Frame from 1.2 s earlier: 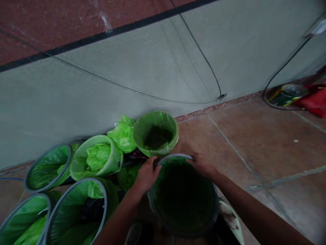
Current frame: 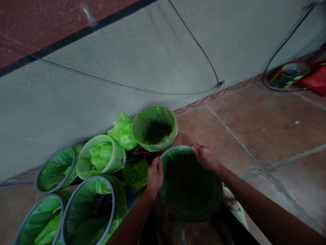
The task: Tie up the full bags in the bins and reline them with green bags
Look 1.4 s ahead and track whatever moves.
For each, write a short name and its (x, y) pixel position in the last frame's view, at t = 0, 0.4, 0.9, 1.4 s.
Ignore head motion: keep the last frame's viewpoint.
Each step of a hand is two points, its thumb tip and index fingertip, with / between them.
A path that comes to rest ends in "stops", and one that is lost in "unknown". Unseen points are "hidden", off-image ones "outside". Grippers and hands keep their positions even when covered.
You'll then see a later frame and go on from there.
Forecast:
blue bin with grey rim and green liner: (190, 182) (185, 185) (185, 186) (191, 189)
left hand: (160, 162)/(162, 157) (158, 161)/(155, 154) (154, 166)/(158, 167) (145, 172)/(147, 169)
right hand: (192, 148)/(192, 154) (204, 155)/(201, 155) (189, 149)/(190, 158) (204, 155)/(203, 155)

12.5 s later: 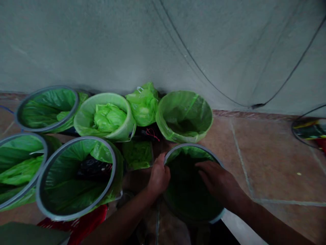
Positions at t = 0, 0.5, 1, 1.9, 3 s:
blue bin with grey rim and green liner: (194, 182) (194, 185) (219, 185) (223, 177) (253, 129)
left hand: (167, 167)/(169, 154) (166, 178)/(163, 177) (191, 172)/(186, 175) (199, 169)/(193, 171) (239, 137)/(234, 128)
right hand: (200, 171)/(194, 167) (225, 185)/(217, 181) (252, 191)/(241, 193) (254, 187)/(243, 186) (262, 144)/(261, 145)

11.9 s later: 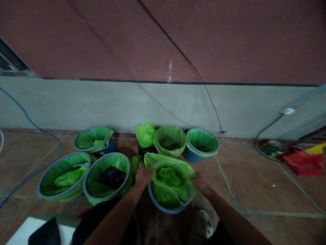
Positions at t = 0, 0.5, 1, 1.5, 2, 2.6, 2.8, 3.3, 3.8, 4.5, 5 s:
full green drawstring bag: (170, 179) (169, 181) (169, 179) (175, 181) (178, 180) (178, 180) (177, 180) (179, 178) (174, 180) (173, 178) (187, 184)
left hand: (155, 173)/(146, 169) (149, 177)/(143, 170) (179, 202)/(184, 197) (190, 199)/(187, 197) (186, 193)/(184, 196) (194, 199)/(187, 204) (192, 197)/(186, 203) (186, 194)/(180, 187) (163, 159)/(151, 158) (154, 157)/(154, 153) (177, 159)/(176, 150)

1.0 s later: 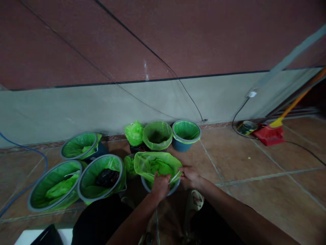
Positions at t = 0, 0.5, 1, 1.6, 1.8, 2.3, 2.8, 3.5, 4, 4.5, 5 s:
full green drawstring bag: (158, 168) (162, 168) (165, 167) (165, 167) (164, 167) (165, 165) (163, 169) (162, 167) (168, 165) (160, 169) (160, 169)
left hand: (169, 185)/(173, 181) (175, 179)/(174, 179) (172, 176)/(172, 179) (178, 179)/(174, 184) (176, 177)/(173, 184) (171, 176)/(167, 172) (152, 153)/(141, 154) (143, 152)/(143, 149) (157, 148)/(156, 140) (161, 146)/(164, 140) (165, 151)/(167, 158)
right hand: (179, 170)/(178, 169) (177, 167)/(177, 164) (177, 166)/(177, 162) (174, 164)/(175, 160) (174, 162)/(175, 159) (173, 179)/(167, 176) (172, 181)/(170, 186) (173, 172)/(172, 176) (177, 147)/(176, 149) (157, 155)/(157, 156) (167, 140)/(168, 147)

